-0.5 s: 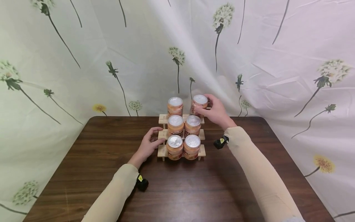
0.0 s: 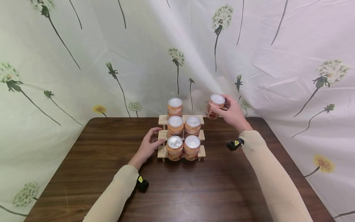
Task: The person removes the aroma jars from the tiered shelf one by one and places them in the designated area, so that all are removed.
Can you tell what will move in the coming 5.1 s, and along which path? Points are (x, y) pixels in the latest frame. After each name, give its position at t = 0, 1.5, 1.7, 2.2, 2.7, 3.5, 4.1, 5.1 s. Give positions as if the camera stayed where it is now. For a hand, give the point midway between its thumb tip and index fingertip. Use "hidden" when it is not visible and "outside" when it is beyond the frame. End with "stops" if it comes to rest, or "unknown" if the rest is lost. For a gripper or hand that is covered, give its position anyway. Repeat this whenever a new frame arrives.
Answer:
orange jar with silver lid: (215, 106) (214, 129) stops
right hand: (208, 102) (206, 127) (206, 127) (206, 127) (205, 114) (176, 103) (168, 105) (169, 104)

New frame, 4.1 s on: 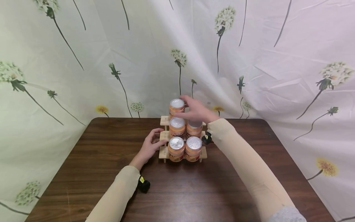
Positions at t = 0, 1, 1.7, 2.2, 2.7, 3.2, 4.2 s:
orange jar with silver lid: (177, 108) (180, 106) (207, 102) (220, 108) (231, 114) (233, 122) (230, 132)
right hand: (170, 105) (171, 105) (199, 98) (212, 104) (223, 111) (227, 119) (224, 129)

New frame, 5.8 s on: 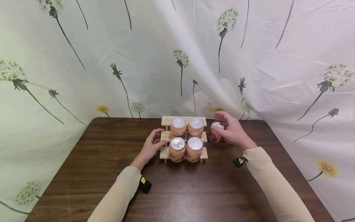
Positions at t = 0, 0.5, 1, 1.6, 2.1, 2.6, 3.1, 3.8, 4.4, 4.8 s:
orange jar with silver lid: (195, 127) (195, 127) (195, 127) (198, 128) (205, 126) (215, 127) (221, 134) (219, 146) stops
right hand: (206, 120) (190, 124) (187, 126) (189, 126) (197, 123) (208, 122) (214, 131) (211, 143) stops

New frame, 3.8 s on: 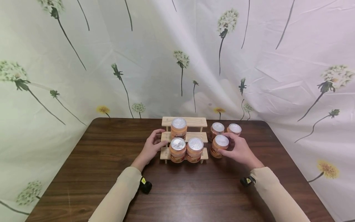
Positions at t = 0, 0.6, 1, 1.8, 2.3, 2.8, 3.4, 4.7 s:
right hand: (212, 143) (213, 144) (212, 143) (213, 143) (215, 137) (204, 127) (178, 124) (174, 124)

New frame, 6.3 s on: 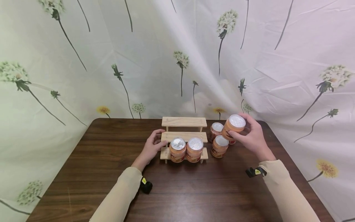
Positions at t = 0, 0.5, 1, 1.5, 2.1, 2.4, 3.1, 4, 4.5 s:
orange jar with silver lid: (234, 127) (242, 133) (242, 141) (238, 146) stops
right hand: (225, 124) (234, 130) (234, 138) (230, 143) (229, 144) (229, 144) (230, 141) (200, 140) (188, 146)

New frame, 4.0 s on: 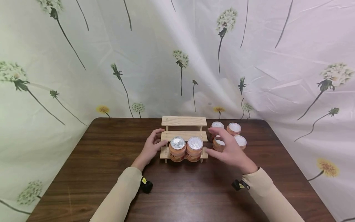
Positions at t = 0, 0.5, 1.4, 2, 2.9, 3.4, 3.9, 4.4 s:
orange jar with silver lid: (195, 149) (194, 149) (195, 150) (204, 153) (220, 160) (223, 162) stops
right hand: (200, 140) (188, 146) (186, 147) (196, 151) (211, 157) (214, 160) stops

